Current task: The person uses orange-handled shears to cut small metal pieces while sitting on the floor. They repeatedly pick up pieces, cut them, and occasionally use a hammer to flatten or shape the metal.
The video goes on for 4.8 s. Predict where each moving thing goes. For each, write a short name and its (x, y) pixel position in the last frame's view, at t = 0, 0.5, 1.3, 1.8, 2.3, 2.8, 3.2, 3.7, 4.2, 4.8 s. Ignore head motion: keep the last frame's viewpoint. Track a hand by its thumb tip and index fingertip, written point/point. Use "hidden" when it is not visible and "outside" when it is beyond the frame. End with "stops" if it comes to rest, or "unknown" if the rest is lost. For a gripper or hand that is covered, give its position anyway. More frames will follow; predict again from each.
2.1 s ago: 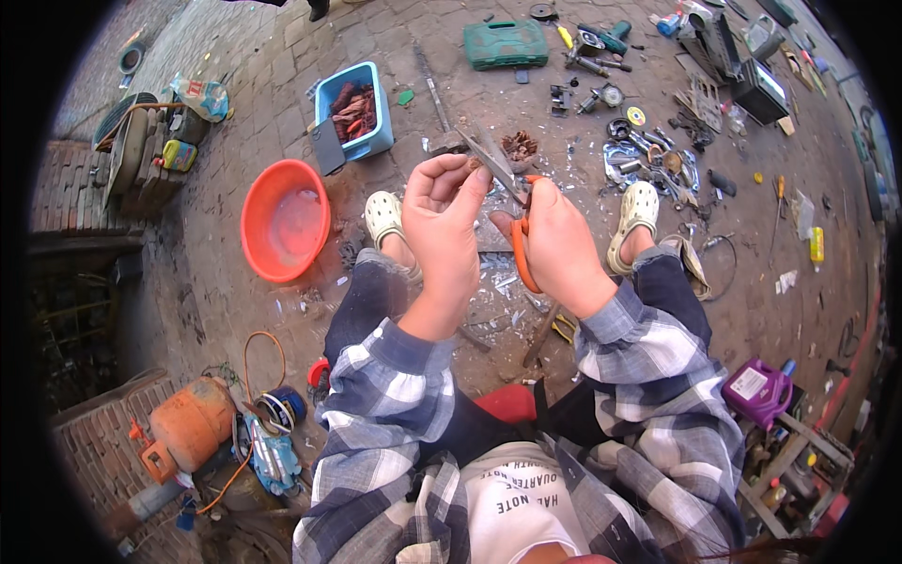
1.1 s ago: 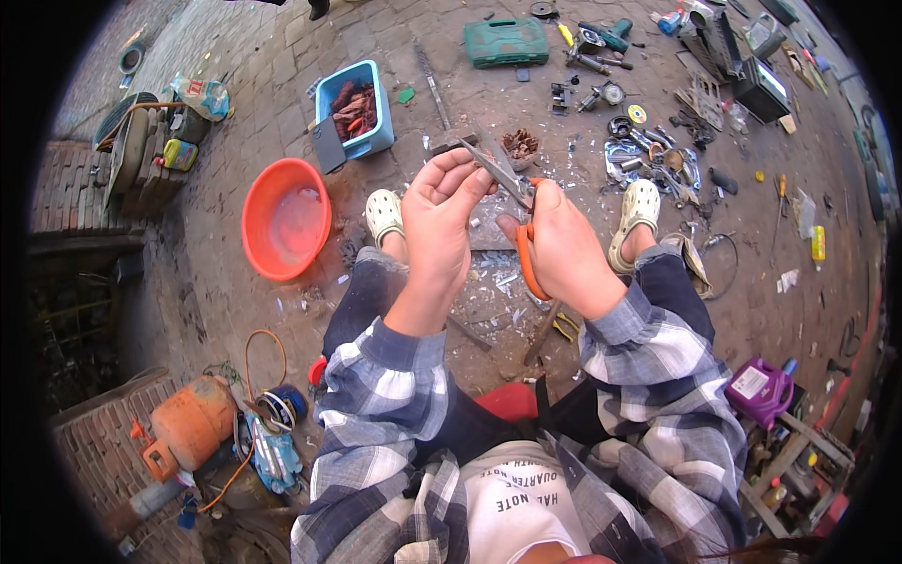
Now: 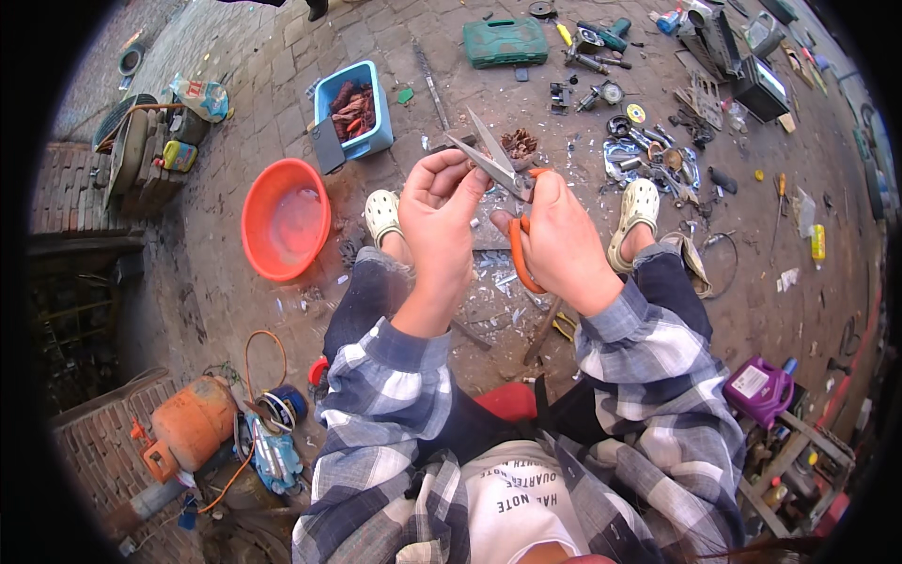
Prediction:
right hand: (499, 224)/(536, 186) (501, 220)/(540, 181) (490, 222)/(524, 202) (497, 213)/(536, 176) (501, 209)/(545, 171) (497, 216)/(540, 180) (497, 220)/(537, 180) (497, 220)/(538, 178) (498, 219)/(537, 181) (498, 225)/(535, 191)

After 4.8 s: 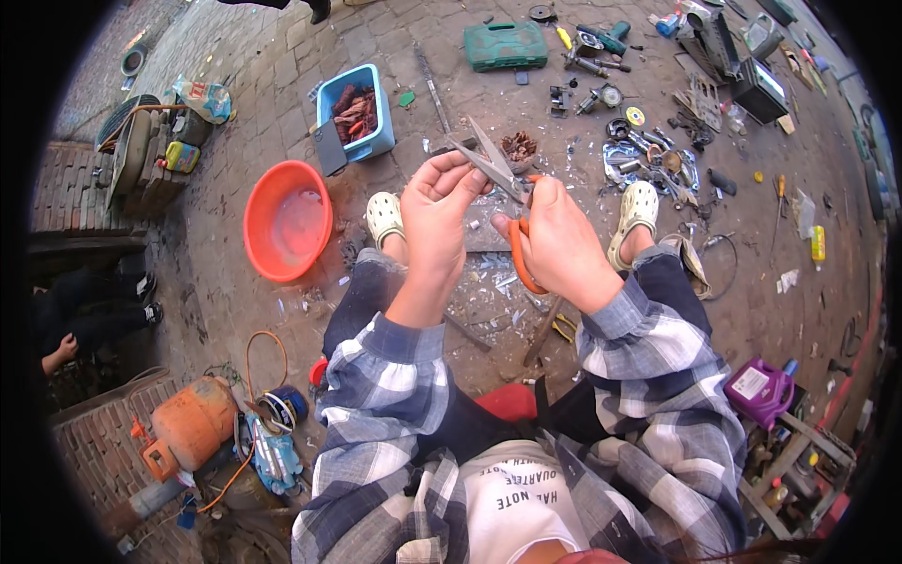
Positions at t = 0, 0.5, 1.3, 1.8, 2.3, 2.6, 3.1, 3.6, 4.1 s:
orange-handled shears: (517, 192) (516, 187) (549, 164) (568, 148) (563, 155) (574, 153) (559, 166) (549, 168) (521, 180)
small copper-wound metal piece: (476, 165) (484, 165) (497, 166) (510, 171) (516, 179) (517, 178) (519, 181) (498, 165) hidden
left hand: (477, 171)/(471, 158) (476, 170)/(467, 156) (489, 171)/(481, 159) (502, 177)/(493, 163) (517, 187)/(501, 171) (513, 185)/(499, 166) (517, 192)/(503, 172) (489, 172)/(484, 157) (471, 165)/(456, 150)
right hand: (502, 223)/(538, 191) (504, 217)/(542, 181) (518, 182)/(538, 184) (530, 175)/(539, 171) (529, 184)/(542, 170) (533, 181)/(543, 168) (531, 190)/(543, 174) (520, 198)/(551, 162) (507, 216)/(545, 171)

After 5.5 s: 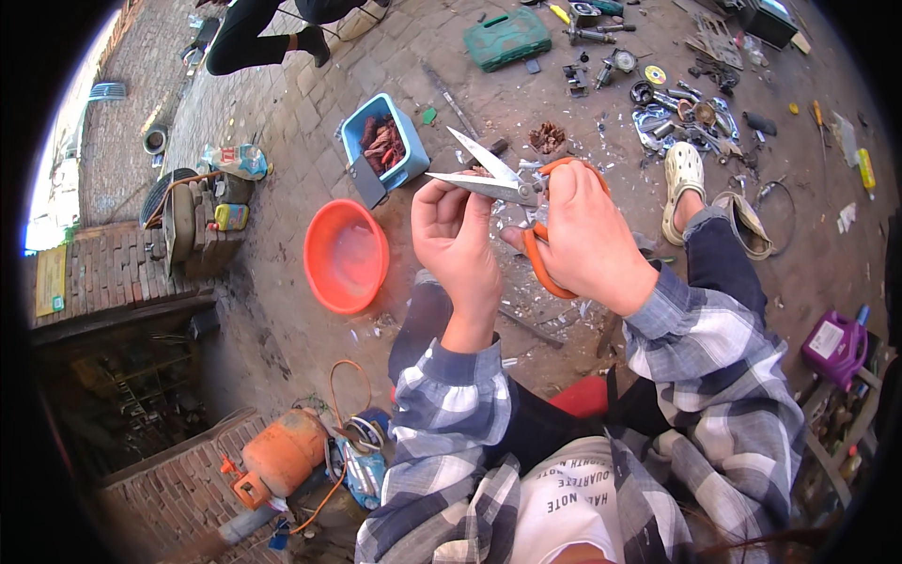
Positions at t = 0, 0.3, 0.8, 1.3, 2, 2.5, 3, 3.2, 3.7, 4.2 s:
orange-handled shears: (527, 193) (526, 201) (523, 199) (539, 185) (575, 142) (564, 150) (567, 141) (572, 138) (570, 142) (560, 152)
small copper-wound metal piece: hidden hidden hidden (474, 181) (522, 193) (528, 204) (524, 201) (524, 200) (518, 191) (527, 203)
left hand: (477, 189)/(457, 174) (477, 194)/(459, 176) (480, 195)/(452, 171) (479, 194)/(464, 168) (514, 201)/(505, 177) (515, 208)/(522, 190) (512, 207)/(521, 189) (511, 207)/(519, 188) (507, 200)/(507, 182) (514, 206)/(519, 190)
right hand: (522, 231)/(553, 179) (520, 234)/(552, 183) (521, 231)/(548, 183) (520, 217)/(544, 186) (541, 194)/(545, 192) (540, 212)/(540, 192) (540, 206)/(541, 187) (541, 207)/(544, 186) (539, 197)/(550, 178) (541, 206)/(546, 181)

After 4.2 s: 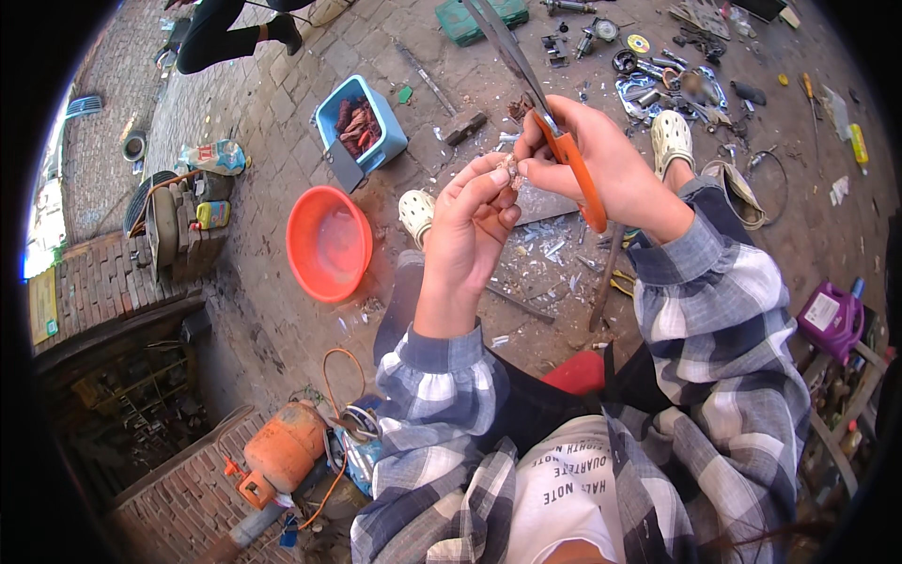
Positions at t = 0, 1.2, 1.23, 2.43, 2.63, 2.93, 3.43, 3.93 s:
orange-handled shears: (544, 113) (544, 112) (544, 112) (501, 150) (510, 183) (543, 193) (551, 110) (548, 107)
small copper-wound metal piece: (510, 169) (505, 167) (505, 165) (459, 157) (453, 156) (462, 156) (496, 160) (501, 164)
left hand: (497, 172)/(502, 156) (503, 172)/(504, 146) (503, 171)/(504, 145) (446, 165)/(438, 153) (450, 162)/(443, 150) (463, 163)/(452, 150) (493, 171)/(485, 151) (502, 174)/(488, 151)
right hand: (526, 171)/(530, 145) (525, 160)/(530, 167) (526, 158)/(531, 167) (538, 159)/(551, 130) (545, 167)/(563, 132) (544, 171)/(582, 131) (521, 167)/(535, 134) (525, 166)/(534, 144)

